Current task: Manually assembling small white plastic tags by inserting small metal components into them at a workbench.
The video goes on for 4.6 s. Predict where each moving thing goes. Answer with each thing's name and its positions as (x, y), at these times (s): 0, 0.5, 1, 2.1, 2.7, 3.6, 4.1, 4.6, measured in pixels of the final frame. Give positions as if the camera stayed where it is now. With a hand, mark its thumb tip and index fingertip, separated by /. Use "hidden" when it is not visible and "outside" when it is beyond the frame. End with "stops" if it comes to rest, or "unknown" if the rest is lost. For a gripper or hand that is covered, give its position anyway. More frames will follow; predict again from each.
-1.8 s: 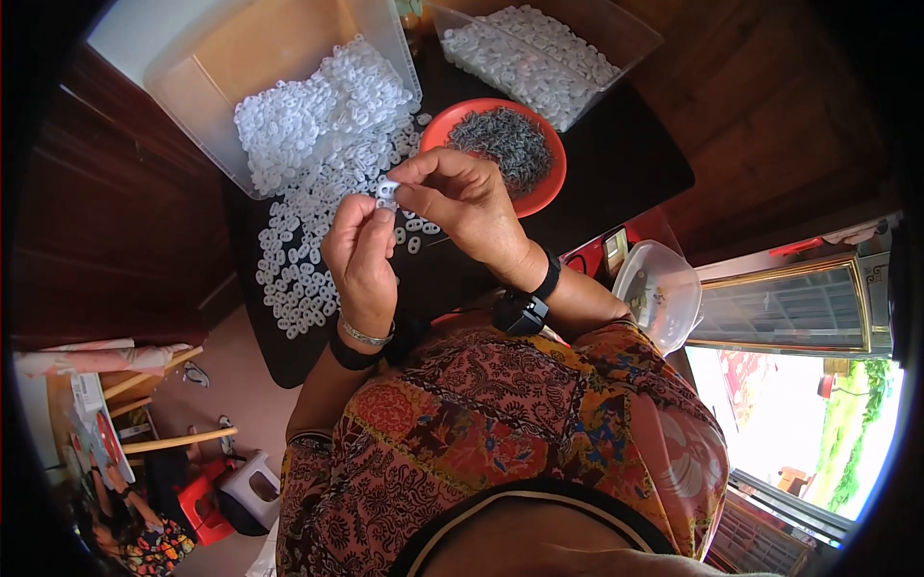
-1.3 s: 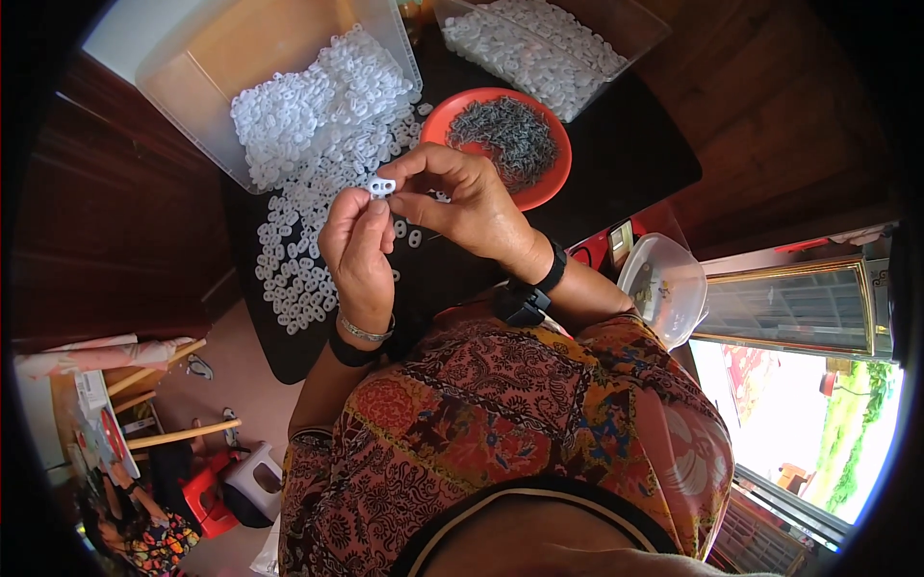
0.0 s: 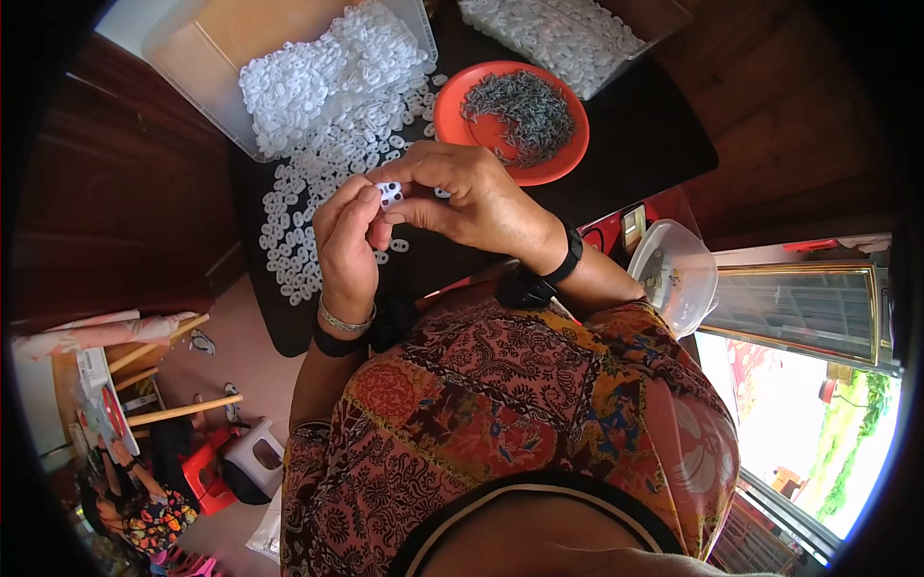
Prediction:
white oval plastic tag: (390, 193) (396, 204) (393, 219) (390, 218) (452, 125) hidden hidden hidden
white oval plastic tag: hidden hidden hidden hidden hidden (351, 185) (341, 210) (377, 269)
left hand: (366, 183)/(384, 211) (375, 196)/(383, 231) (369, 211)/(383, 236) (368, 209)/(375, 243) (375, 240)/(380, 257) (331, 287)/(338, 300) (329, 261)/(340, 272) (370, 274)/(374, 281)
right hand: (393, 220)/(376, 181) (397, 230)/(385, 196) (390, 238)/(382, 207) (393, 240)/(382, 212) (461, 143)/(446, 125) (359, 185)/(359, 179) (345, 205)/(350, 203) (394, 267)/(398, 260)

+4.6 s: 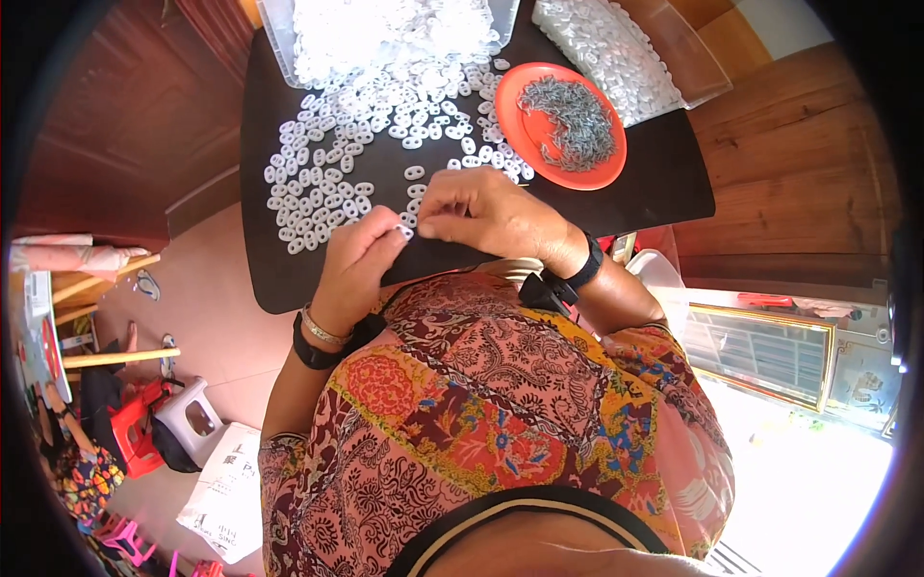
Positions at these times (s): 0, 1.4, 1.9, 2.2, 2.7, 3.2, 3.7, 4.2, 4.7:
white oval plastic tag: (404, 231) (382, 227) (405, 200) (415, 198) (409, 197) (411, 197) (412, 199) (364, 190) (337, 211)
small grey metal pin: hidden hidden (501, 121) (419, 188) (415, 182) (415, 183) (410, 189) (366, 182) hidden
left hand: (396, 235)/(396, 243) (371, 228)/(377, 244) (398, 198)/(402, 219) (408, 193)/(412, 216) (403, 197)/(396, 216) (407, 198)/(400, 217) (406, 200)/(401, 219) (356, 195)/(364, 212) (326, 212)/(338, 220)
right hand: (429, 232)/(431, 226) (543, 141)/(545, 139) (507, 134)/(506, 124) (426, 187)/(413, 187) (421, 174)/(417, 178) (424, 172)/(420, 179) (416, 181)/(416, 189) (415, 157)/(412, 163) (422, 173)/(416, 163)

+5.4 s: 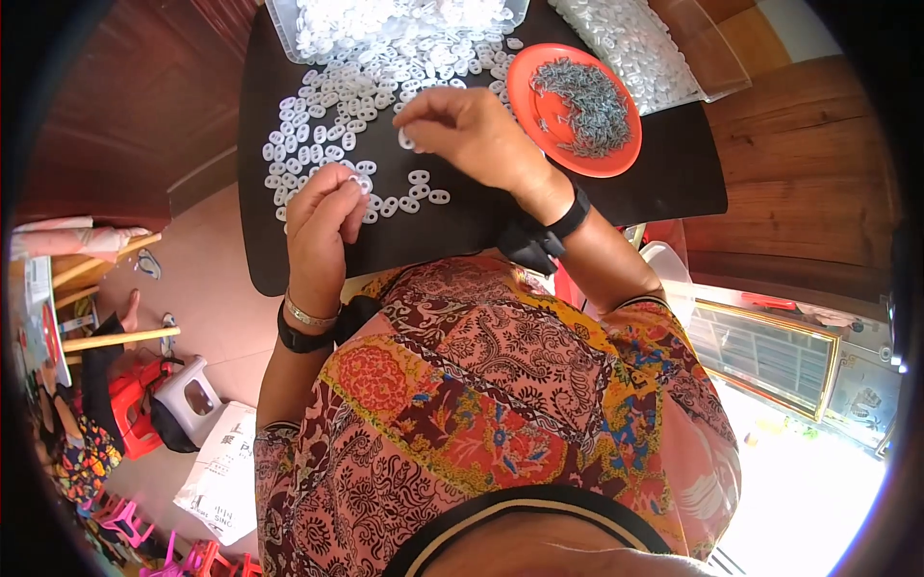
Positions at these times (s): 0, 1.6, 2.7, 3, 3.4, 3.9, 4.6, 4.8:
white oval plastic tag: (360, 182) (387, 177) (417, 174) (418, 175) (422, 180) hidden hidden hidden
white oval plastic tag: (407, 138) (393, 165) (421, 168) (421, 169) (425, 177) hidden hidden hidden
left hand: (351, 183)/(360, 201) (378, 178)/(389, 194) (398, 154)/(414, 180) (392, 159)/(404, 189) (403, 168)/(405, 202) (398, 178)/(399, 214) (319, 174)/(344, 198) (313, 184)/(337, 208)
right hand: (412, 134)/(402, 123) (405, 170)/(395, 158) (413, 197)/(407, 158) (415, 197)/(410, 160) (419, 204)/(414, 169) (417, 205)/(414, 183) (726, 23)/(728, 6) (660, 11)/outside

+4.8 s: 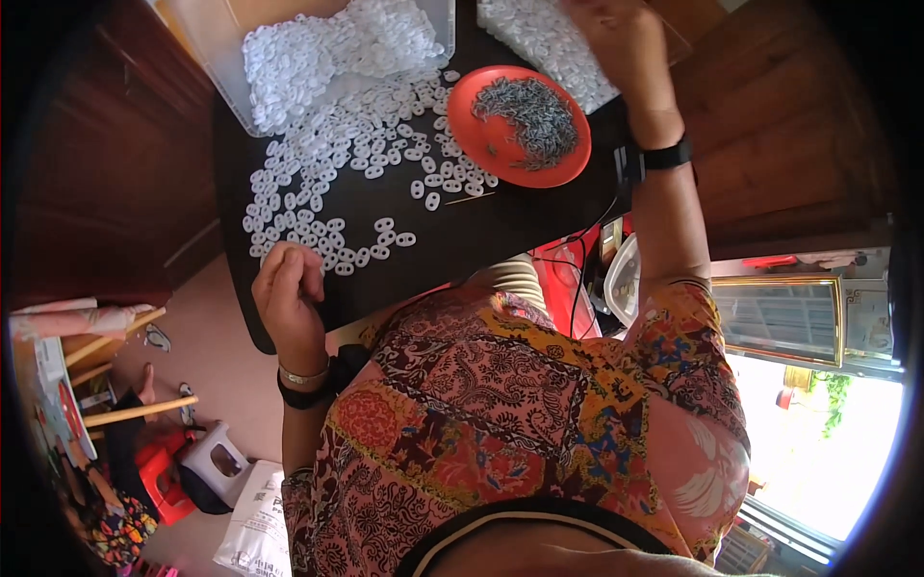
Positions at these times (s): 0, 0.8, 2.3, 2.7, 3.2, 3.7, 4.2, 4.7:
small grey metal pin: hidden hidden hidden hidden hidden hidden (427, 182) (384, 217)
left hand: (288, 251)/(313, 268) (301, 260)/(322, 275) (376, 240)/(386, 260) (379, 247)/(387, 266) (371, 250)/(380, 266) (369, 250)/(379, 264) (381, 222)/(394, 238) (377, 225)/(389, 240)
right hand: (566, 7)/outside (422, 139)/(423, 138) (397, 238)/(404, 233) (463, 177)/(458, 171) (509, 132)/(506, 131) (507, 119)/(501, 114) (435, 171)/(428, 170) (386, 210)/(385, 214)

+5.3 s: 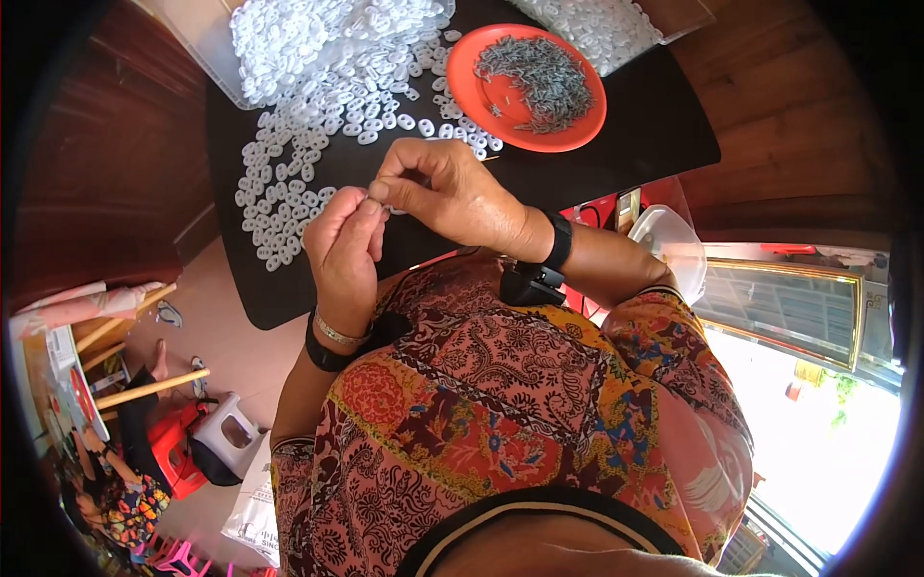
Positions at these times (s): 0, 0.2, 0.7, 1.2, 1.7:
white oval plastic tag: (375, 202) (373, 197) (347, 203) (336, 211) (324, 211)
small grey metal pin: (371, 196) (377, 190) (351, 193) (340, 201) hidden
left hand: (370, 199)/(384, 217) (366, 197)/(380, 214) (337, 205)/(352, 219) (326, 210)/(345, 223) (312, 214)/(329, 224)
right hand: (378, 190)/(386, 194) (410, 163)/(409, 158) (495, 107)/(491, 101) (512, 71)/(502, 59) (503, 107)/(490, 101)

